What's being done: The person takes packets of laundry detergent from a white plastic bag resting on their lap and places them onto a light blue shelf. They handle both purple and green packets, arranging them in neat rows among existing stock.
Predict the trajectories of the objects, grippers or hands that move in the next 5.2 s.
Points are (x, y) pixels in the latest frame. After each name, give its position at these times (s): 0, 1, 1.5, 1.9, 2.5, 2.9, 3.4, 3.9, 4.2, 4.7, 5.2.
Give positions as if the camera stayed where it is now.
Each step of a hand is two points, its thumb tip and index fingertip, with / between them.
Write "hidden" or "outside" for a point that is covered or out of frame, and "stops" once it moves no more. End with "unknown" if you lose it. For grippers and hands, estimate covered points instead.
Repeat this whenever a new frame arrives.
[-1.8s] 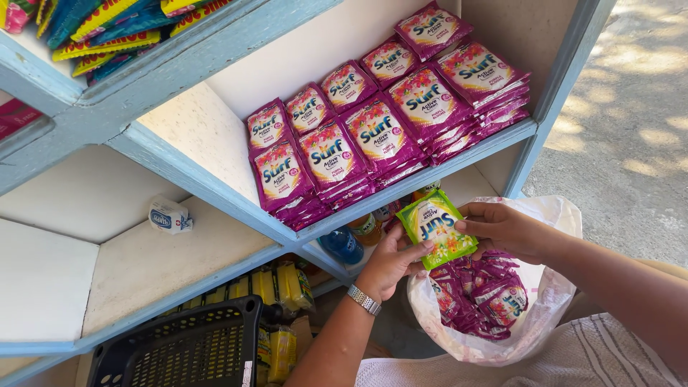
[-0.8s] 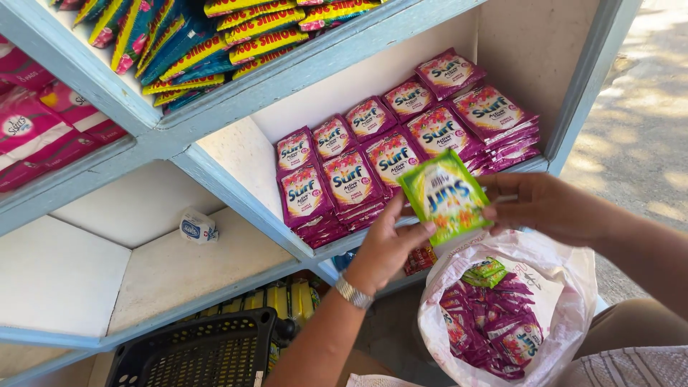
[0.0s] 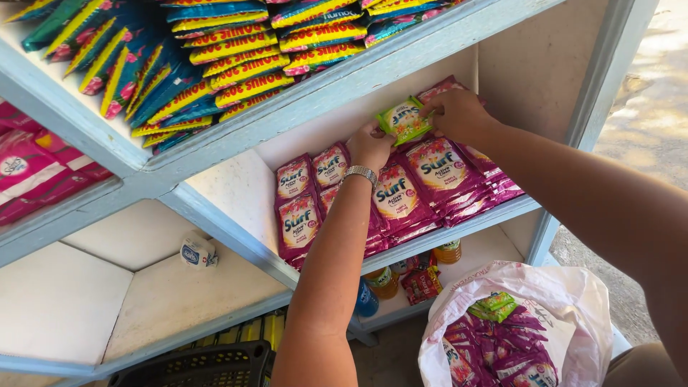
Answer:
green Surf detergent packets: (405, 121) (404, 123) (391, 137) stops
left hand: (395, 136)/(383, 121) (391, 139)/(386, 128) (428, 229)/(428, 211) (446, 305)/(449, 289) (436, 312)/(439, 297) (434, 311)/(436, 296) (437, 312)/(439, 298) (437, 314)/(439, 298) (437, 313)/(439, 300) (441, 324)/(451, 308) (456, 333)/(455, 320)
right hand: (432, 122)/(422, 115) (435, 128)/(429, 117) (462, 207)/(453, 194) (470, 315)/(457, 303) (459, 369)/(445, 358) (463, 374)/(451, 363) (461, 347)/(452, 336) (466, 323)/(461, 316) (480, 324)/(486, 328) (484, 329)/(478, 324) (471, 318)/(465, 312)

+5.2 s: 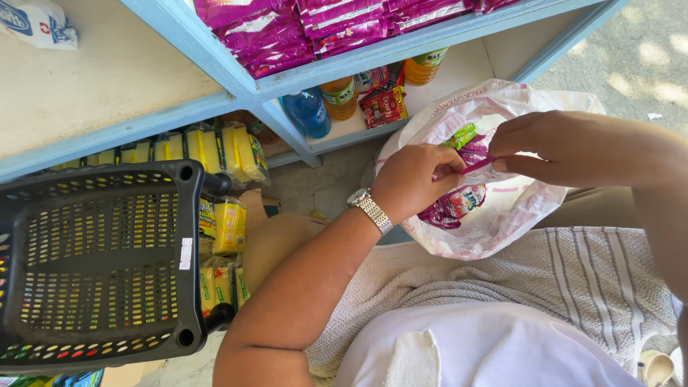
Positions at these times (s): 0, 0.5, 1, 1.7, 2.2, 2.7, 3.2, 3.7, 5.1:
purple Surf detergent packet strip: (476, 167) (482, 118) (463, 128) (475, 112) (471, 94) (480, 161) (482, 147) (475, 165) (491, 144)
left hand: (461, 183)/(461, 169) (460, 150)/(450, 148) (490, 163)/(492, 149) (459, 158)/(456, 143) (462, 161)/(459, 131) (461, 154)/(446, 134) (462, 150)/(470, 127) (464, 152)/(463, 138) (478, 166)/(473, 141)
right hand: (497, 168)/(483, 161) (490, 148)/(511, 130) (476, 178)/(472, 141) (498, 139)/(479, 114) (516, 145)/(516, 85) (524, 139)/(510, 126) (513, 151)/(499, 126) (507, 152)/(497, 131) (522, 127)/(503, 96)

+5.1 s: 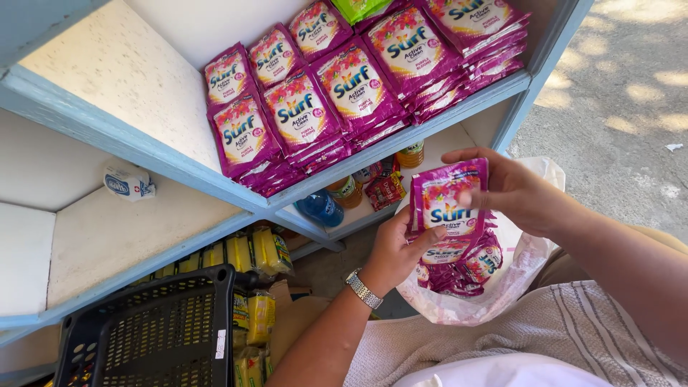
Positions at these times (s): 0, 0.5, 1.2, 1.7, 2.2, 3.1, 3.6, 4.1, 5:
purple Surf detergent packet strip: (448, 210) (448, 204) (464, 208) (457, 239) (426, 217) (427, 212) (432, 216) (424, 230) (429, 204)
left hand: (442, 229)/(439, 208) (449, 239)/(437, 198) (441, 228)/(459, 227) (424, 212)/(458, 219) (394, 194)/(436, 192) (428, 219)/(425, 200) (429, 223)/(430, 200) (404, 205)/(415, 203) (415, 215)/(424, 205)
right hand: (462, 196)/(447, 172) (455, 210)/(443, 185) (476, 162)/(468, 151) (460, 204)/(445, 184) (461, 245)/(425, 227) (441, 215)/(428, 198) (447, 218)/(435, 198) (437, 235)/(427, 223) (460, 200)/(438, 199)

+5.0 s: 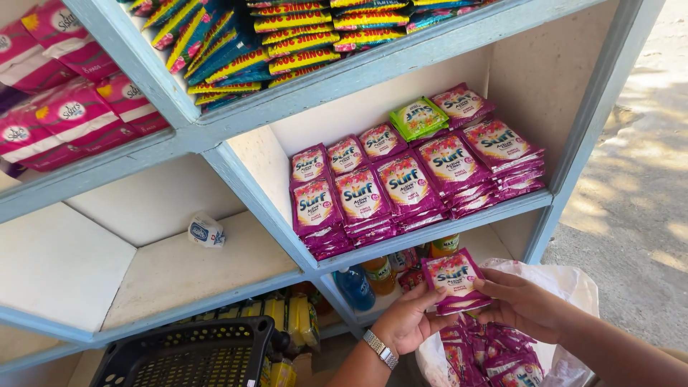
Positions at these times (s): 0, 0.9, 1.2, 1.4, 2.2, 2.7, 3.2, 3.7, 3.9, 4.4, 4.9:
purple Surf detergent packet strip: (454, 281) (479, 227) (450, 172) (420, 147) (377, 119) (381, 121) (358, 139) stops
left hand: (441, 289)/(449, 284) (454, 255)/(462, 229) (429, 203)/(435, 181) (404, 169)/(407, 150) (368, 129)/(360, 120) (390, 125)/(387, 110) (411, 149)/(402, 128) (443, 290)/(453, 277) (444, 292)/(452, 279) (448, 293)/(457, 279) (450, 292)/(459, 278)
right hand: (481, 280)/(463, 280) (514, 246)/(492, 219) (481, 188)/(461, 169) (446, 158)/(429, 141) (395, 125)/(388, 118) (423, 147)/(408, 143) (470, 270)/(453, 264) (479, 337)/(466, 329) (488, 350)/(479, 349) (465, 347)/(455, 342) (479, 363)/(466, 355)

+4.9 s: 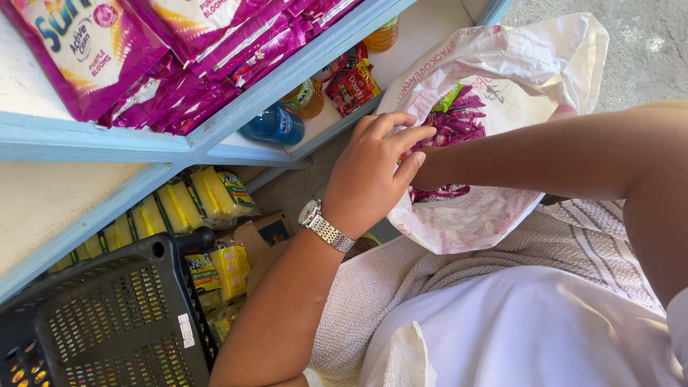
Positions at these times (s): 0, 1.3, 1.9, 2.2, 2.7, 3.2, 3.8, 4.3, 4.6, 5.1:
purple Surf detergent packet strip: hidden hidden (452, 183) (470, 163) (439, 168) (450, 163) (452, 154) (478, 159) (462, 160) (429, 122)
left hand: (421, 157)/(433, 130) (424, 157)/(437, 128) (412, 163)/(452, 113) (446, 197)/(449, 164) (444, 150)/(444, 145) (454, 142)/(454, 142) (429, 137)/(415, 104) (454, 202)/(477, 131) (444, 172)/(461, 132) (405, 124)/(422, 124)
right hand: (439, 191)/(424, 185) (436, 162)/(425, 157) (477, 172)/(471, 169) (488, 147)/(485, 145) (506, 131)/(483, 121) (525, 120)/(529, 97) (469, 175)/(452, 125) (494, 154)/(470, 136) (485, 160)/(461, 148) (482, 162)/(469, 114)

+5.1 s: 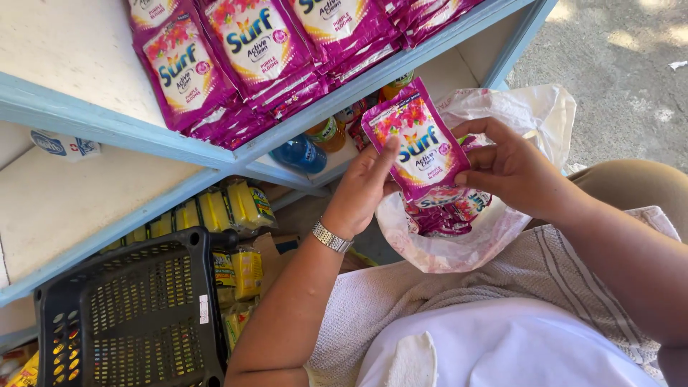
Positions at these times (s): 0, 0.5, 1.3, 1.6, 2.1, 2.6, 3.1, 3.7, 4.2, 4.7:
purple Surf detergent packet strip: (416, 144) (441, 156) (452, 164) (454, 172) (472, 147) (488, 149) (477, 166) (462, 180) (424, 164) (422, 143)
left hand: (394, 144)/(412, 146) (428, 180)/(418, 139) (422, 171)/(428, 156) (428, 172)/(431, 162) (453, 207)/(445, 158) (459, 206)/(459, 198) (462, 203)/(472, 195) (404, 134)/(464, 159) (402, 137)/(433, 136) (426, 157)/(428, 126)
right hand: (460, 180)/(450, 140) (474, 158)/(466, 137) (471, 165)/(467, 147) (450, 199)/(441, 147) (482, 155)/(472, 139) (513, 121)/(505, 107) (504, 123)/(497, 111) (473, 167)/(464, 139) (467, 202)/(432, 180) (461, 189)/(461, 120)

